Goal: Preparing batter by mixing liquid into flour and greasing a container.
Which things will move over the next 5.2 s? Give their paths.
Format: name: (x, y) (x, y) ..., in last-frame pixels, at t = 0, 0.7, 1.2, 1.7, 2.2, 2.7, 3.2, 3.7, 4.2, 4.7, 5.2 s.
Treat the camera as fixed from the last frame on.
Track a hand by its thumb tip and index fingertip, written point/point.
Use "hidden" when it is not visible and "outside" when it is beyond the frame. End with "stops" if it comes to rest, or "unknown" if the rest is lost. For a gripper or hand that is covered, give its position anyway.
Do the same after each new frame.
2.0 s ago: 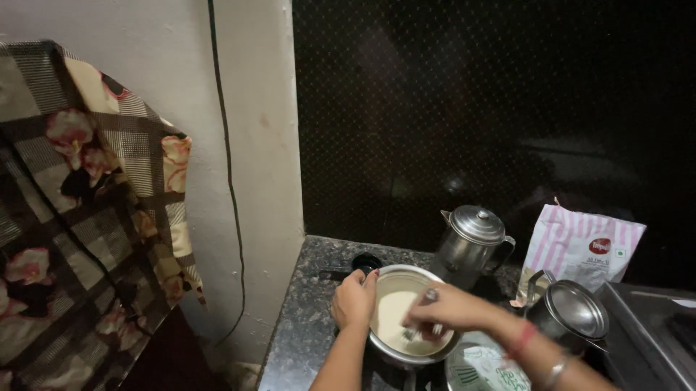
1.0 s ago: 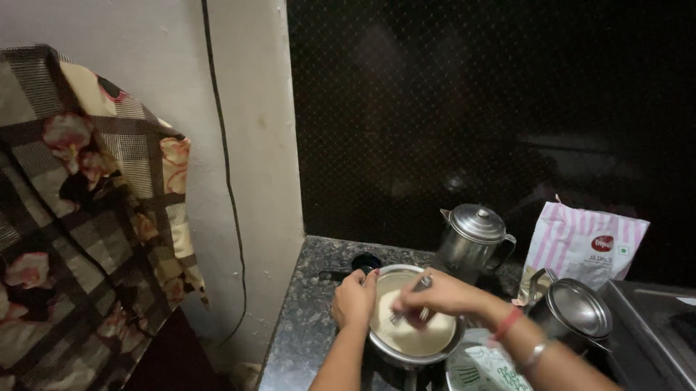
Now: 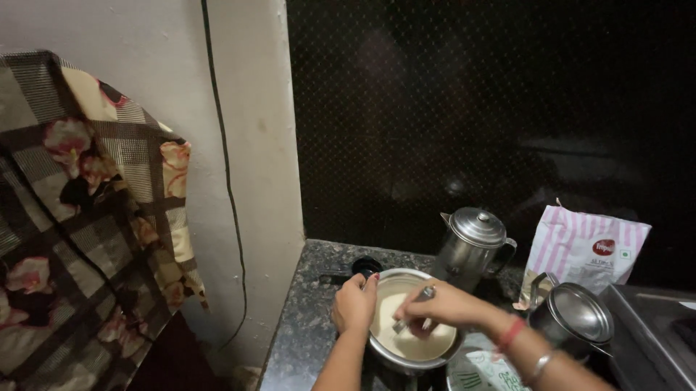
steel mixing bowl: (412, 319) (412, 317) (427, 308) (498, 327) (537, 350) (534, 343) (519, 343) (530, 347) (466, 332) (434, 322) (440, 300)
metal whisk: (408, 316) (454, 308) (475, 291) (506, 310) (667, 310) (630, 347) (552, 360) (556, 342) (486, 339) (456, 337) (480, 314)
left hand: (375, 274)/(367, 289) (380, 273)/(367, 296) (400, 255)/(380, 282) (463, 262)/(439, 290) (497, 276)/(469, 314) (495, 270)/(465, 307) (467, 281)/(449, 317) (476, 287)/(460, 322) (416, 284)/(407, 318) (393, 276)/(383, 308) (400, 251)/(388, 280)
right hand: (404, 308)/(402, 316) (454, 300)/(448, 304) (479, 296)/(468, 284) (530, 298)/(502, 306) outside/(660, 289) (652, 351)/(619, 330) (555, 352)/(544, 363) (552, 341)/(540, 341) (488, 328)/(483, 333) (456, 325)/(448, 328) (492, 295)/(477, 303)

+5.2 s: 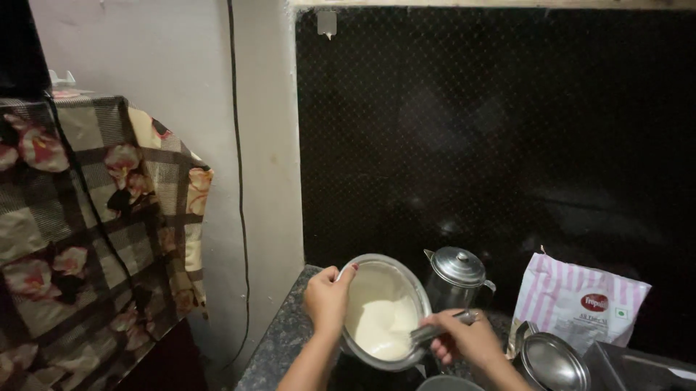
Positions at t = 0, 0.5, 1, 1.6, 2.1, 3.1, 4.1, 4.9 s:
steel mixing bowl: (384, 313) (400, 320) (405, 319) (397, 322) (387, 341) (386, 333) stops
metal whisk: (424, 333) (435, 277) (465, 266) (433, 320) (408, 327) stops
left hand: (353, 266)/(341, 290) (359, 274)/(352, 301) (363, 270)/(351, 300) (357, 281)/(347, 308) (352, 307)/(346, 327) (351, 302)/(340, 311) (355, 295)/(338, 307) (348, 298)/(343, 312)
right hand: (435, 316)/(424, 324) (462, 264)/(442, 271) (493, 247)/(472, 254) (442, 311)/(432, 310) (411, 314)/(406, 320) (405, 324)/(407, 317) stops

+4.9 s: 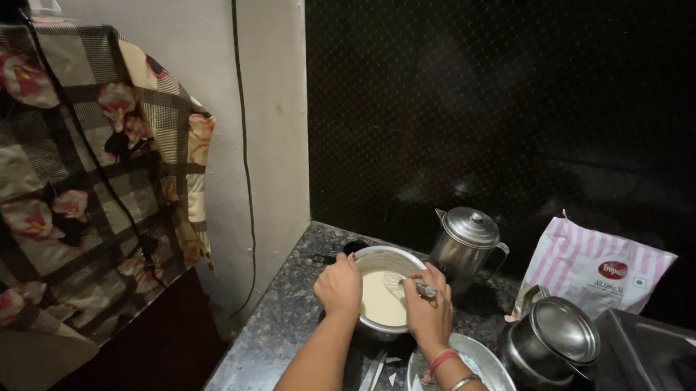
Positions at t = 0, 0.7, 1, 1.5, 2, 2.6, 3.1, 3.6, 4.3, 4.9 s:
right hand: (409, 282)/(411, 279) (410, 282)/(412, 279) (411, 289)/(414, 279) (413, 281)/(415, 278) (413, 282)/(415, 280) (412, 282)/(415, 280) (414, 282)/(428, 268) (415, 283)/(428, 270) (416, 284)/(427, 273) (408, 286)/(416, 281)

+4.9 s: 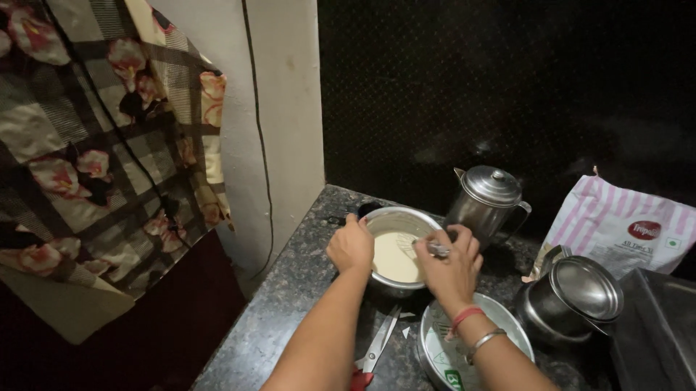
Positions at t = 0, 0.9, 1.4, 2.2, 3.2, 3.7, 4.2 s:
right hand: (421, 243)/(429, 239) (442, 231)/(427, 235) (436, 229)/(418, 238) (427, 237)/(416, 241) (426, 239)/(419, 242) (425, 236)/(434, 233) (428, 231)/(458, 213)

